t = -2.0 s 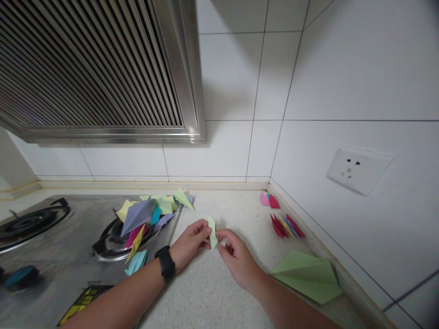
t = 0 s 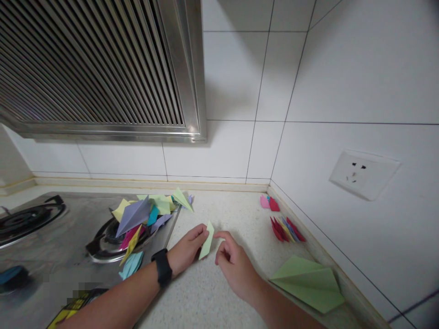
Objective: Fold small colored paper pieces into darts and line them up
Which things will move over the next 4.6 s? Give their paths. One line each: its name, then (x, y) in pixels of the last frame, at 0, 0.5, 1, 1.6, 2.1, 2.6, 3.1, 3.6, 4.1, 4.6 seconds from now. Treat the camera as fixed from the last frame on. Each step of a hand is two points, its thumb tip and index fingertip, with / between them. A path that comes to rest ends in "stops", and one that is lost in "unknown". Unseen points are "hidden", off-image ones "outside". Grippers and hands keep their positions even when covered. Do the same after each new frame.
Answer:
right hand: (221, 256)/(213, 240) (220, 256)/(212, 238) (218, 253)/(213, 238) (219, 259)/(210, 237) (215, 261)/(206, 238) (213, 268)/(203, 240) (215, 265)/(205, 243) (210, 276)/(200, 245) (210, 277)/(201, 239) (211, 277)/(202, 242)

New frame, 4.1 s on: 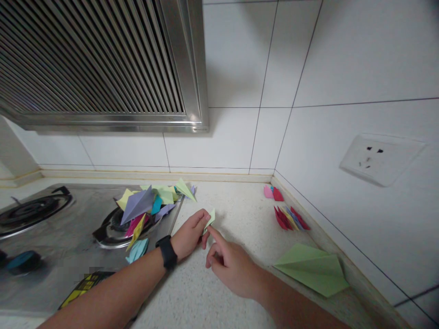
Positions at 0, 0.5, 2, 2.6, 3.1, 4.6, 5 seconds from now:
small light green folded paper: (210, 221) (209, 222) (209, 229) (210, 238) (221, 225) (220, 226) (218, 228)
left hand: (211, 216)/(210, 227) (213, 215)/(212, 227) (213, 216)/(214, 231) (213, 218)/(212, 247) (217, 225)/(218, 223) (217, 223)/(217, 223) (216, 223)/(214, 225)
right hand: (214, 262)/(205, 227) (215, 262)/(205, 229) (223, 238)/(219, 228) (220, 238)/(213, 229) (229, 226)/(228, 224) (224, 230)/(222, 227) (222, 230)/(220, 229)

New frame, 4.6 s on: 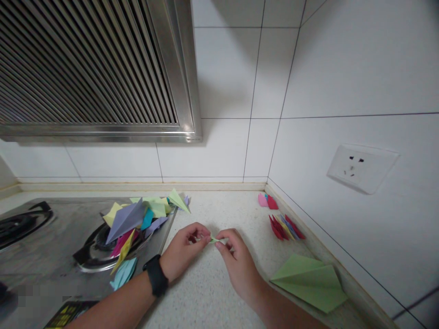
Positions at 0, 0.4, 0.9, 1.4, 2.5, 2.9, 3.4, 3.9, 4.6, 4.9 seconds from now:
left hand: (210, 237)/(210, 237) (210, 238)/(208, 240) (209, 238)/(208, 240) (206, 244)/(211, 242) (204, 244)/(213, 246) (205, 245)/(211, 244) (207, 247)/(216, 243) (211, 253)/(219, 246) stops
right hand: (218, 244)/(215, 241) (216, 245)/(213, 243) (216, 246)/(214, 250) (220, 240)/(219, 241) stops

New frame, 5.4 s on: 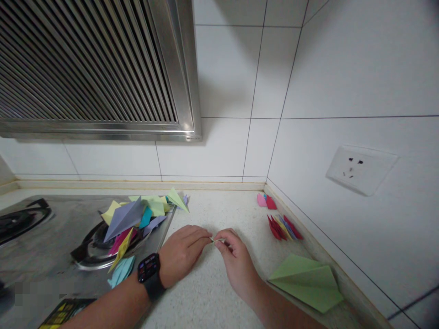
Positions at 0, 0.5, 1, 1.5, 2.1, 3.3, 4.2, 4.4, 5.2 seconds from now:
small light green folded paper: (214, 239) (215, 239) (214, 241) (216, 239) (212, 234) (218, 239) (263, 223) (265, 223) (269, 226)
left hand: (205, 245)/(214, 240) (206, 247)/(214, 242) (207, 249)/(215, 243) (204, 246)/(216, 241) (200, 237)/(205, 236) (204, 233)/(205, 235) (202, 239)/(205, 241) (203, 243)/(206, 247) (203, 244)/(204, 251)
right hand: (217, 241)/(214, 242) (218, 242)/(214, 241) (217, 243)/(214, 244) (220, 241)/(217, 241) (224, 235)/(221, 233) (233, 246)/(230, 248) (255, 246)/(265, 241) (256, 245)/(266, 242) (260, 240)/(270, 242)

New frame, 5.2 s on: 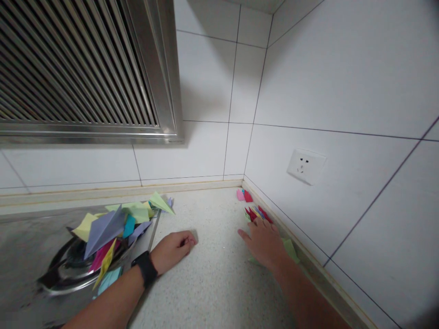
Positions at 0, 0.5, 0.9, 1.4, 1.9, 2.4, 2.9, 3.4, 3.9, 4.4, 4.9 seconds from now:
small lavender folded paper: (140, 230) (140, 230) (140, 230) (157, 231) (175, 232) (194, 233) (208, 243) stops
left hand: (193, 242)/(194, 248) (195, 244)/(195, 250) (194, 250)/(198, 249) (155, 239)/(158, 233) (149, 239)/(147, 238) (194, 243)/(198, 237) (207, 249)/(205, 240) (206, 246)/(204, 239) (205, 246)/(203, 238) (202, 243)/(202, 243) (200, 245)/(201, 245)
right hand: (241, 230)/(249, 230) (204, 286)/(196, 263) (208, 257)/(199, 255) (209, 256)/(200, 254) (209, 256)/(201, 254) (213, 250)/(205, 249) (214, 244)/(212, 239) (212, 245)/(210, 226) (215, 236)/(213, 233) (221, 230)/(218, 230) (221, 241)/(220, 239)

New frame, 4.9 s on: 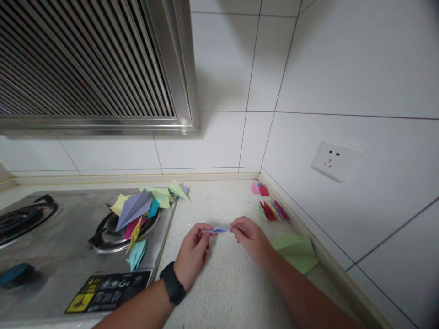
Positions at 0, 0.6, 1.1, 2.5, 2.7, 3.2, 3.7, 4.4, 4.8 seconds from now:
small lavender folded paper: (217, 230) (219, 224) (219, 228) (223, 229) (222, 231) (223, 236) (222, 238) (218, 234) (221, 242)
left hand: (211, 232)/(213, 232) (209, 230)/(209, 230) (210, 231)/(211, 232) (208, 232)/(214, 226) (208, 233)/(214, 228) (208, 238)/(213, 234) (205, 239)/(212, 235) (203, 236)/(207, 224) (205, 238)/(210, 234)
right hand: (232, 231)/(231, 229) (235, 231)/(232, 231) (234, 232)/(233, 235) (240, 229)/(235, 226) (240, 229)/(235, 227) (239, 234)/(235, 233) (239, 236)/(234, 235) (238, 238)/(232, 230) (238, 241)/(232, 240)

